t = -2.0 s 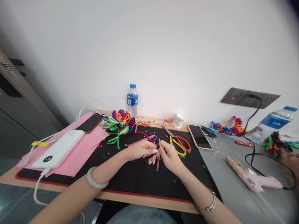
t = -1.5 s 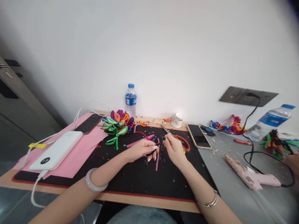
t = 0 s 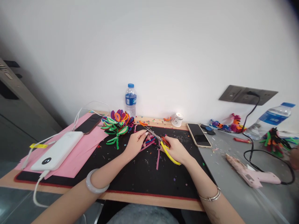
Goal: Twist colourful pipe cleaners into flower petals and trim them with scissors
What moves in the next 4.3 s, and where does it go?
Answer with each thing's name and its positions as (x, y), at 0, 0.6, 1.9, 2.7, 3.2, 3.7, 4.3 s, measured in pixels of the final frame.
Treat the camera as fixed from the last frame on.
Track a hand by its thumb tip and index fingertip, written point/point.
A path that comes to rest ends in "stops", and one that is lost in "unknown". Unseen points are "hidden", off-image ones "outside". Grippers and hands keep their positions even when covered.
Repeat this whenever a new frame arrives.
left hand: (147, 133)/(150, 137) (149, 134)/(150, 139) (151, 138)/(151, 128) (146, 133)/(147, 134) (146, 133)/(149, 137) (148, 135)/(149, 137) (147, 135)/(146, 141)

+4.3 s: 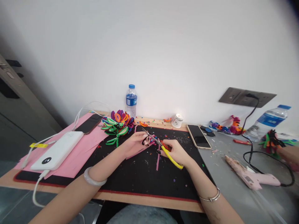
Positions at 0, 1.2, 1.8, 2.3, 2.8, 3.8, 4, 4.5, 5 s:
scissors with yellow and orange handles: (164, 148) (163, 148) (163, 146) (164, 147) (170, 139) (176, 138) stops
short pink pipe cleaner piece: (148, 138) (147, 133) (147, 134) (147, 134) (148, 134) (156, 143) stops
left hand: (148, 136)/(146, 141) (146, 132)/(147, 134) (146, 134)/(147, 136) (147, 135)/(148, 137) (148, 133)/(149, 135) (153, 141)/(152, 142) (152, 142)/(151, 146) (151, 142)/(149, 148) (151, 140)/(147, 145)
right hand: (161, 152)/(168, 152) (159, 149)/(166, 152) (160, 149)/(165, 150) (164, 147)/(167, 151) (169, 139)/(173, 143) (161, 144)/(162, 149) (162, 143)/(162, 148) (160, 143)/(161, 150) (163, 140)/(165, 148)

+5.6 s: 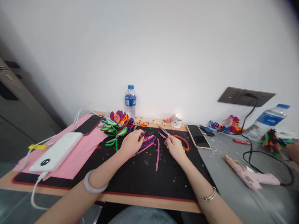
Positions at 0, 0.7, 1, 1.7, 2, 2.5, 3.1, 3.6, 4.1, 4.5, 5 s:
short pink pipe cleaner piece: (163, 135) (158, 130) stops
blue pipe cleaner: (146, 144) (146, 144) (147, 138) (149, 141) (149, 140) (150, 138) (150, 136) (155, 140) (158, 141) (160, 139) (155, 144)
magenta pipe cleaner: (145, 147) (145, 147) (147, 142) (148, 144) (149, 140) (150, 140) (151, 139) (153, 144) (156, 147) (156, 143) (154, 146)
left hand: (142, 138)/(145, 135) (145, 140)/(149, 142) (145, 136)/(150, 135) (144, 139)/(144, 133) (146, 139)/(146, 139) (145, 141)/(144, 143) (146, 140)/(145, 143) (148, 143)/(151, 144) (150, 147)/(155, 145) (152, 146)/(155, 144) (152, 146)/(154, 148)
right hand: (168, 139)/(167, 145) (165, 137)/(163, 137) (165, 137)/(163, 140) (165, 138)/(163, 144) (165, 139)/(162, 144) (164, 138)/(163, 145) (161, 142)/(160, 149) (161, 143)/(158, 145) (163, 140)/(162, 142) (163, 140)/(162, 142) (159, 146)/(155, 144)

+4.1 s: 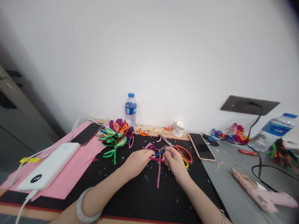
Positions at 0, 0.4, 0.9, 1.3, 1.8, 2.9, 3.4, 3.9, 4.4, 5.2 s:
blue pipe cleaner: (159, 153) (161, 151) (156, 157) (156, 158) (155, 159) (142, 178) hidden hidden hidden (148, 174)
magenta pipe cleaner: (156, 159) (157, 155) (155, 158) (154, 159) (146, 166) (144, 175) (143, 174) (141, 173) (142, 172) (147, 178)
left hand: (151, 158)/(155, 156) (153, 157)/(156, 155) (152, 157)/(155, 159) (152, 158)/(153, 162) (154, 157)/(152, 172) (156, 161)/(153, 171) (156, 164)/(152, 173) (155, 165)/(154, 173) (156, 163)/(154, 172) (159, 164)/(156, 173)
right hand: (164, 150)/(163, 152) (164, 151)/(164, 153) (160, 157)/(155, 155) (159, 155)/(155, 157) (160, 155)/(156, 157) (160, 157)/(161, 164) (162, 157)/(165, 165) (160, 161)/(165, 167) (159, 157)/(161, 165) (159, 156)/(159, 163)

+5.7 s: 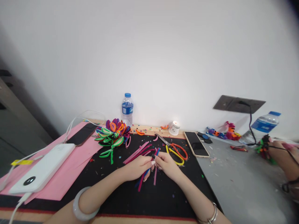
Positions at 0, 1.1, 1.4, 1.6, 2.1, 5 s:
blue pipe cleaner: (147, 170) (161, 156) (161, 155) (161, 154) (160, 154) hidden
magenta pipe cleaner: (144, 175) (159, 156) (158, 153) (158, 153) (156, 153) hidden
left hand: (155, 161)/(153, 171) (149, 168)/(159, 167) (151, 161)/(160, 156) (151, 159)/(159, 151) (154, 158)/(159, 152) unknown
right hand: (154, 156)/(154, 164) (165, 146)/(168, 154) (167, 145)/(169, 152) (167, 144)/(168, 152) (164, 146)/(162, 151) unknown

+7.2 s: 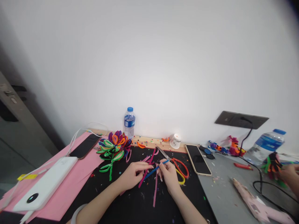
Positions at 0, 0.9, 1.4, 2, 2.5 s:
blue pipe cleaner: (156, 169) (159, 174) (161, 178) (164, 181) (164, 180)
magenta pipe cleaner: (147, 169) (142, 165) (146, 163) (151, 172) (151, 173)
long pink pipe cleaner: (156, 188) (161, 195) (159, 191) stops
left hand: (143, 173)/(154, 169) (147, 163)/(139, 160) (148, 166)/(149, 163) (149, 171)/(150, 179) (146, 176)/(145, 184)
right hand: (159, 161)/(159, 166) (151, 177)/(148, 170) (151, 173)/(151, 177) (156, 165)/(157, 171) (154, 168)/(155, 172)

